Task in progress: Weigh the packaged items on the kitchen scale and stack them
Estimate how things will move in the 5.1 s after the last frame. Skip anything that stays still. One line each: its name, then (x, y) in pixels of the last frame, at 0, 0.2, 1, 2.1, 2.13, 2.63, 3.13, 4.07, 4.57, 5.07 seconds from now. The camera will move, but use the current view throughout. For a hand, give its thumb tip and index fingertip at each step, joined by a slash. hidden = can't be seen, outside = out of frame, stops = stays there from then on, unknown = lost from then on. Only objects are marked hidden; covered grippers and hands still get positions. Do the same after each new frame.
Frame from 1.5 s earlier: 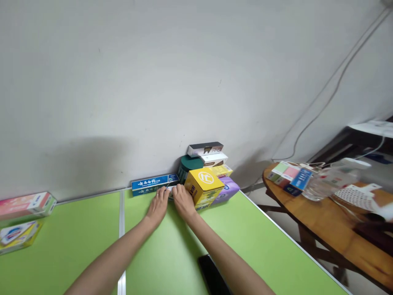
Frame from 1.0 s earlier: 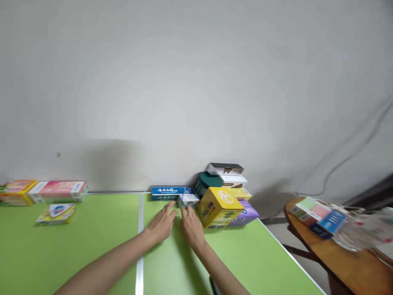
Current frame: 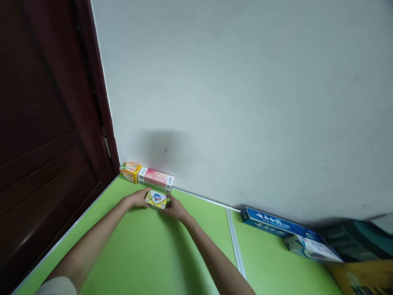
yellow and white soap box: (157, 199) (170, 224) outside (323, 242) (323, 241) (315, 251) stops
pink toothpaste box: (156, 178) (156, 178) (156, 178) (156, 178) (156, 178) (156, 178) (156, 178) (160, 182) (162, 184) (182, 237)
left hand: (149, 209)/(155, 191) (159, 235)/(163, 219) outside (325, 255)/(319, 241) (326, 254)/(320, 241) (325, 270)/(314, 249) outside (143, 223)/(148, 216) (141, 201)/(141, 188) (153, 230)/(155, 223)
right hand: (164, 214)/(165, 197) (181, 242)/(177, 218) outside outside outside (335, 287)/(329, 270) outside unknown

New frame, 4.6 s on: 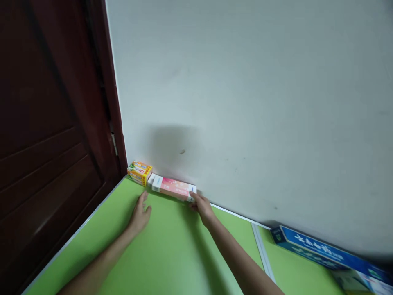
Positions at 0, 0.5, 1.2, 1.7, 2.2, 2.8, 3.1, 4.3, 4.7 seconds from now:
pink toothpaste box: (173, 188) (202, 261) outside outside outside (360, 252) (360, 257) (345, 252) (345, 252)
light green toothpaste box: (171, 197) (171, 197) (171, 197) (171, 197) (171, 197) (171, 197) (171, 197) (166, 187) (170, 210)
left hand: (150, 207)/(150, 191) (167, 252)/(168, 238) outside outside outside (329, 246)/(328, 229) (340, 247)/(334, 235) (152, 207)/(157, 200) (145, 209)/(144, 198)
right hand: (189, 190)/(189, 194) (242, 281)/(232, 256) unknown

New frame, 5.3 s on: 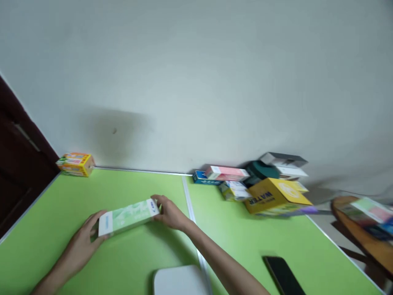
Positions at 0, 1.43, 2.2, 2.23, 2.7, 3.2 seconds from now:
light green toothpaste box: (128, 217) (238, 203) (242, 166) stops
left hand: (106, 233)/(107, 211) (231, 215)/(212, 203) (237, 167)/(226, 160) (237, 168)/(226, 160) (230, 168)/(220, 159) unknown
right hand: (154, 219)/(152, 199) (289, 233)/(289, 215) (241, 186)/(248, 171) (241, 186)/(247, 172) (237, 191)/(238, 175) (173, 262)/(158, 252)

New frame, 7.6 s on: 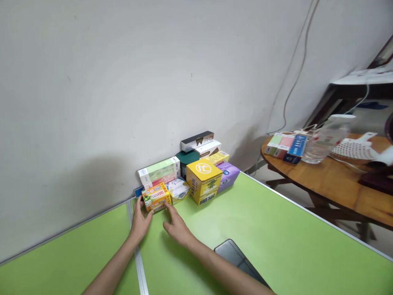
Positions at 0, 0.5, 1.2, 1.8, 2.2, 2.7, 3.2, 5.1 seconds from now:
light green toothpaste box: (159, 171) (159, 171) outside outside outside (1, 286) (3, 269) outside
left hand: (151, 209)/(141, 195) (146, 179)/(135, 165) outside outside outside outside outside outside
right hand: (166, 224)/(163, 202) (174, 224)/(168, 205) outside outside outside (22, 277)/(27, 267) (27, 258)/(29, 245) outside

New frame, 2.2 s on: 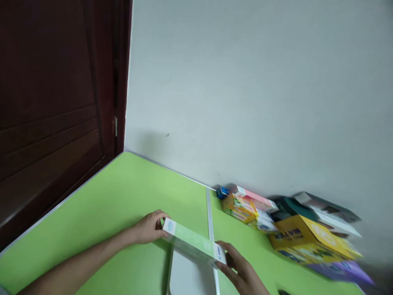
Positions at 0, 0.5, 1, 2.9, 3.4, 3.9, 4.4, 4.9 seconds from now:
pink toothpaste box: (253, 198) (253, 198) (253, 198) (253, 198) (263, 197) (260, 189) (214, 265) (202, 275)
light green toothpaste box: (193, 242) (148, 163) (141, 155) (140, 151) stops
left hand: (166, 235)/(172, 224) (132, 162)/(135, 154) (130, 154)/(131, 147) (204, 252)/(216, 253) (265, 200)/(267, 197) (263, 191)/(266, 189) (208, 270)/(215, 260) (165, 274)/(172, 239)
right hand: (217, 258)/(213, 246) (159, 169)/(159, 166) (152, 161)/(153, 155) (233, 270)/(223, 248) (277, 212)/(269, 202) (286, 199)/(277, 190) (238, 291)/(226, 265) outside/(239, 277)

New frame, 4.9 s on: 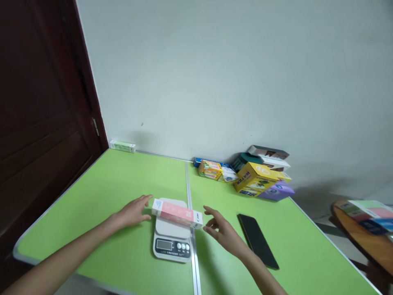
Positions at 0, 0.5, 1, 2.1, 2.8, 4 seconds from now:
pink toothpaste box: (177, 213) (154, 172) (125, 137) stops
left hand: (151, 218)/(155, 198) (137, 173)/(139, 165) (116, 136)/(115, 133) (142, 181)/(148, 181) (210, 174)/(212, 162) (168, 221)/(172, 186)
right hand: (207, 224)/(203, 208) (168, 178)/(167, 172) (137, 141)/(136, 137) (156, 194)/(150, 188) (225, 178)/(222, 167) (193, 220)/(190, 190)

